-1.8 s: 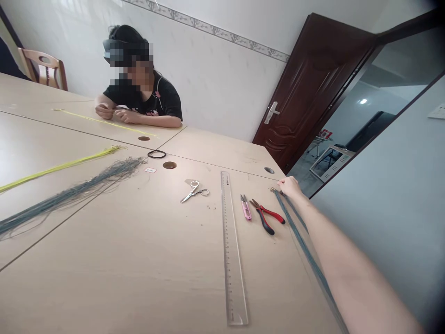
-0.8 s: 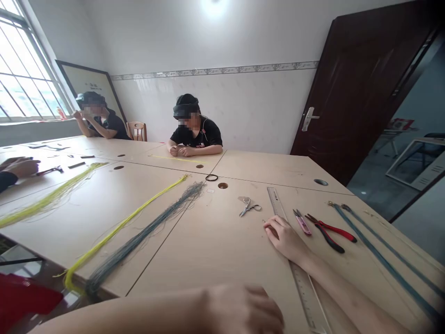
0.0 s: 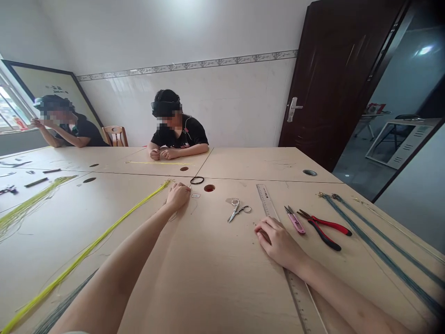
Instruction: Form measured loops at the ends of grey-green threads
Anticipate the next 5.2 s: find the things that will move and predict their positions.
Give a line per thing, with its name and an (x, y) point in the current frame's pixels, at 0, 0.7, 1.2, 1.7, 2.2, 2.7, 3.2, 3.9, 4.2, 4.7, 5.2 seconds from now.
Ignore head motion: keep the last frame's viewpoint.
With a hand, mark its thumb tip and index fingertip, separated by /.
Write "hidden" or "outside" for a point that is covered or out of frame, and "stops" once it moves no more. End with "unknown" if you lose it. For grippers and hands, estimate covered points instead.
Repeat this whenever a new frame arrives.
single grey-green thread: hidden hidden hidden (183, 177) (173, 142) hidden hidden (216, 333) outside (218, 332) outside
left hand: (191, 191)/(190, 188) (195, 194)/(195, 190) (198, 192)/(197, 188) (191, 156)/(188, 157) (165, 93)/(163, 95) unknown
right hand: (262, 232)/(256, 234) (261, 232)/(256, 235) (261, 232)/(257, 235) (259, 232)/(257, 235) (256, 232)/(257, 234) (255, 233)/(255, 229) (256, 231)/(255, 227) (277, 241)/(269, 241) (278, 243)/(274, 249) (276, 244)/(271, 242) (278, 241)/(275, 237)

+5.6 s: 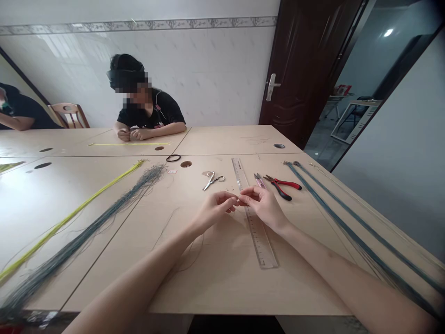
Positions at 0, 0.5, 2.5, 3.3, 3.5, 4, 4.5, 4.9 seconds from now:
single grey-green thread: (185, 268) (184, 267) (175, 270) (179, 264) (179, 264) (180, 263) (180, 261) (179, 265)
left hand: (237, 199)/(241, 202) (237, 204)/(235, 210) (131, 141)/(132, 142) (158, 172)/(154, 166) (157, 175)/(153, 169) (163, 167)/(158, 163) (154, 171)/(150, 169) (155, 178)/(153, 177)
right hand: (240, 195)/(240, 195) (236, 198)/(237, 199) (248, 189)/(247, 194) stops

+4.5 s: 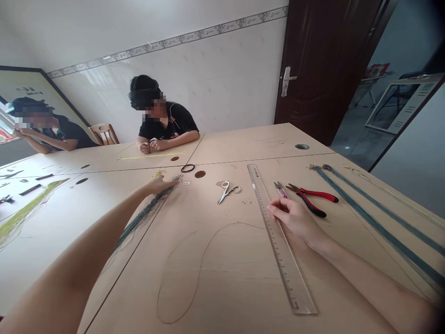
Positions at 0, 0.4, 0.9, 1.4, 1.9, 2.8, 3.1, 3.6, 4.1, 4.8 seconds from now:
left hand: (170, 182)/(167, 181) (171, 190)/(170, 188) (163, 186)/(161, 186) (172, 184)/(167, 177) (156, 193)/(152, 188) (158, 193)/(155, 189) (169, 183)/(163, 178) unknown

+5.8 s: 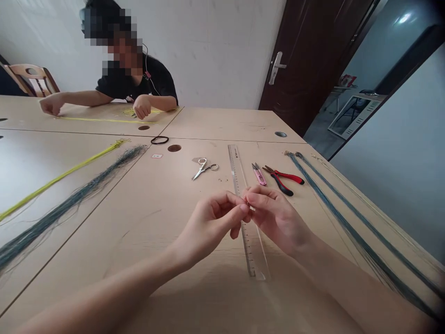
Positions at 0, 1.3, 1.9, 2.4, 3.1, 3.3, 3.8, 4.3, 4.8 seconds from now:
clear plastic ruler: (244, 206) (244, 206) (244, 206) (244, 205) (232, 248) (233, 254) (288, 254) outside (336, 208)
single grey-green thread: (139, 283) (121, 245) (125, 242) (123, 240) (133, 302) (132, 302) (132, 303) (106, 248) (98, 251)
left hand: (249, 204)/(248, 217) (242, 206)/(241, 218) (243, 207)/(240, 220) (230, 190)/(228, 202) (190, 155)/(185, 159) (197, 160)/(194, 165) (204, 167)/(202, 172) (218, 180)/(217, 188) (209, 189)/(209, 199)
right hand: (246, 196)/(250, 209) (248, 202)/(247, 203) (249, 204)/(251, 206) (244, 207)/(239, 210) (239, 307)/(224, 275) outside/(227, 290) unknown

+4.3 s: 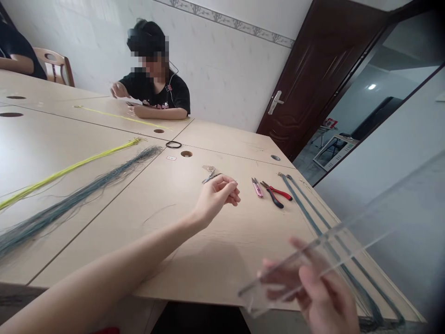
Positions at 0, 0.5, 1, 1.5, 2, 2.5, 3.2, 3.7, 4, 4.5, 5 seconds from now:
clear plastic ruler: (362, 227) (315, 205) (309, 207) (307, 205) (306, 206) (303, 205) (300, 203) (301, 204) (295, 169) (251, 211) (250, 206)
single grey-green thread: (149, 221) (150, 220) (166, 212) (177, 209) (179, 209) (179, 210) (180, 209) (179, 209) (184, 256) (183, 260) (178, 265)
left hand: (237, 184)/(235, 189) (228, 189)/(227, 197) (234, 191)/(234, 198) (245, 202)/(244, 211) (244, 204)/(244, 211) (246, 206)/(246, 213) (248, 206)/(247, 214) (246, 207)/(246, 214) (233, 193)/(233, 199) (237, 195)/(237, 204) (243, 211)/(241, 219)
right hand: (300, 246)/(293, 222) (257, 210)/(268, 199) (267, 208)/(267, 202) (278, 212)/(283, 205) (280, 216)/(283, 208) (280, 217)/(281, 209) (279, 215)/(285, 208) (281, 216)/(284, 208) (266, 199)/(262, 210) (245, 222)/(249, 229) (254, 204)/(256, 216)

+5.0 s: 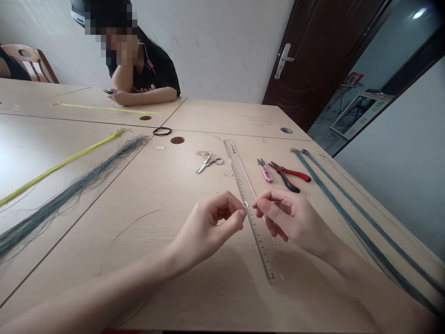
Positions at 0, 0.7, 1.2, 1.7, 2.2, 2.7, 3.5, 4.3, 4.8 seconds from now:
single grey-green thread: (143, 309) (147, 304) (126, 235) (128, 235) (130, 235) (132, 234) (138, 232) stops
left hand: (242, 211)/(240, 222) (249, 211)/(243, 225) (245, 222)/(248, 230) (250, 230)/(253, 241) (251, 231)/(254, 240) (252, 233)/(254, 243) (252, 238)/(257, 245) stops
right hand: (257, 200)/(261, 214) (260, 222)/(261, 224) (256, 226)/(260, 234) (261, 236)/(270, 244) (259, 222)/(269, 244) (258, 228)/(268, 243) (261, 236)/(271, 244) (266, 228)/(272, 252) (261, 227)/(273, 254)

